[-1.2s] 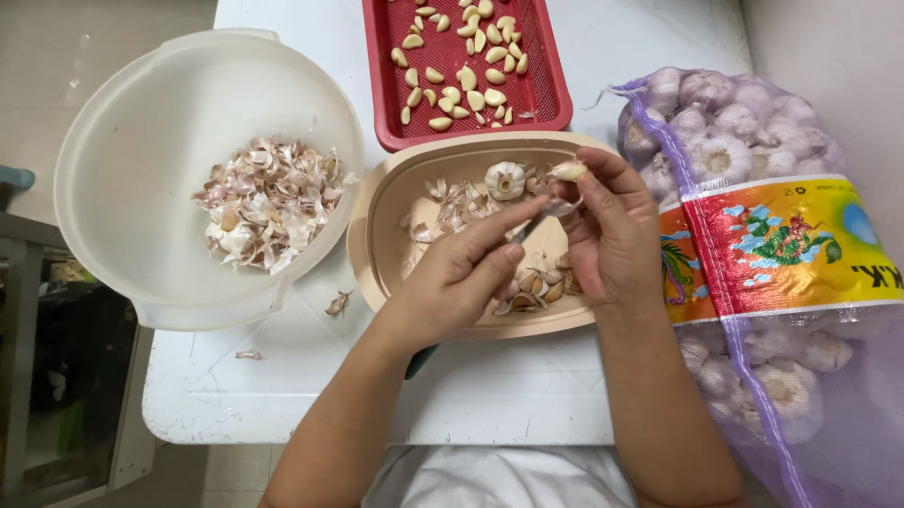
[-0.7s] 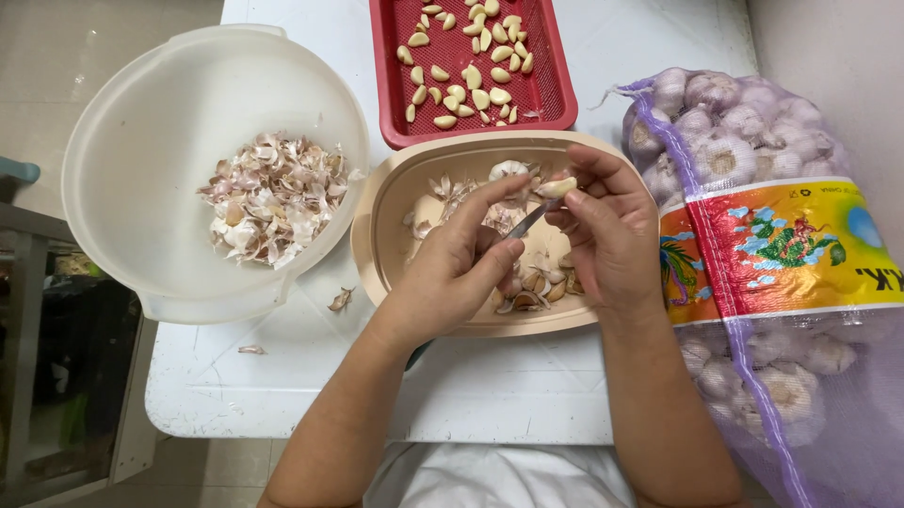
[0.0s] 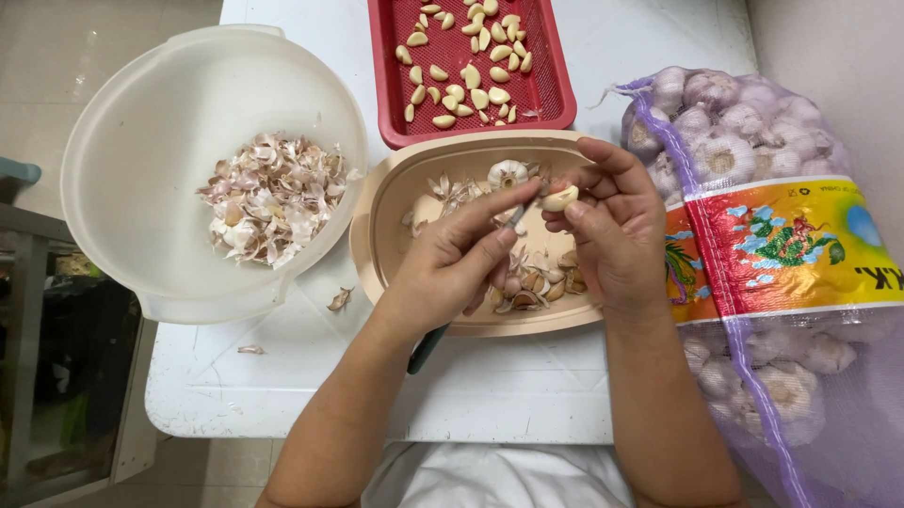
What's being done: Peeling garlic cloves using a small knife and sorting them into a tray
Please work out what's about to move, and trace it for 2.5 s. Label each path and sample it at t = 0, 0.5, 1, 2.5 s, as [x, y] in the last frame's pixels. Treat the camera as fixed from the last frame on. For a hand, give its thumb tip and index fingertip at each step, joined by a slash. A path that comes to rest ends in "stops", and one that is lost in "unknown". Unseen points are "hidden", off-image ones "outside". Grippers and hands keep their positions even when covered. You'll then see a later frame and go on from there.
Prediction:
small knife with dark green handle: [508, 226] [513, 233] [514, 227] [526, 240]
left hand: [507, 233]/[532, 186] [526, 238]/[554, 189] [516, 234]/[528, 168] [527, 254]/[551, 197]
right hand: [573, 205]/[586, 143] [563, 210]/[590, 158] [573, 202]/[596, 160] [574, 198]/[580, 164]

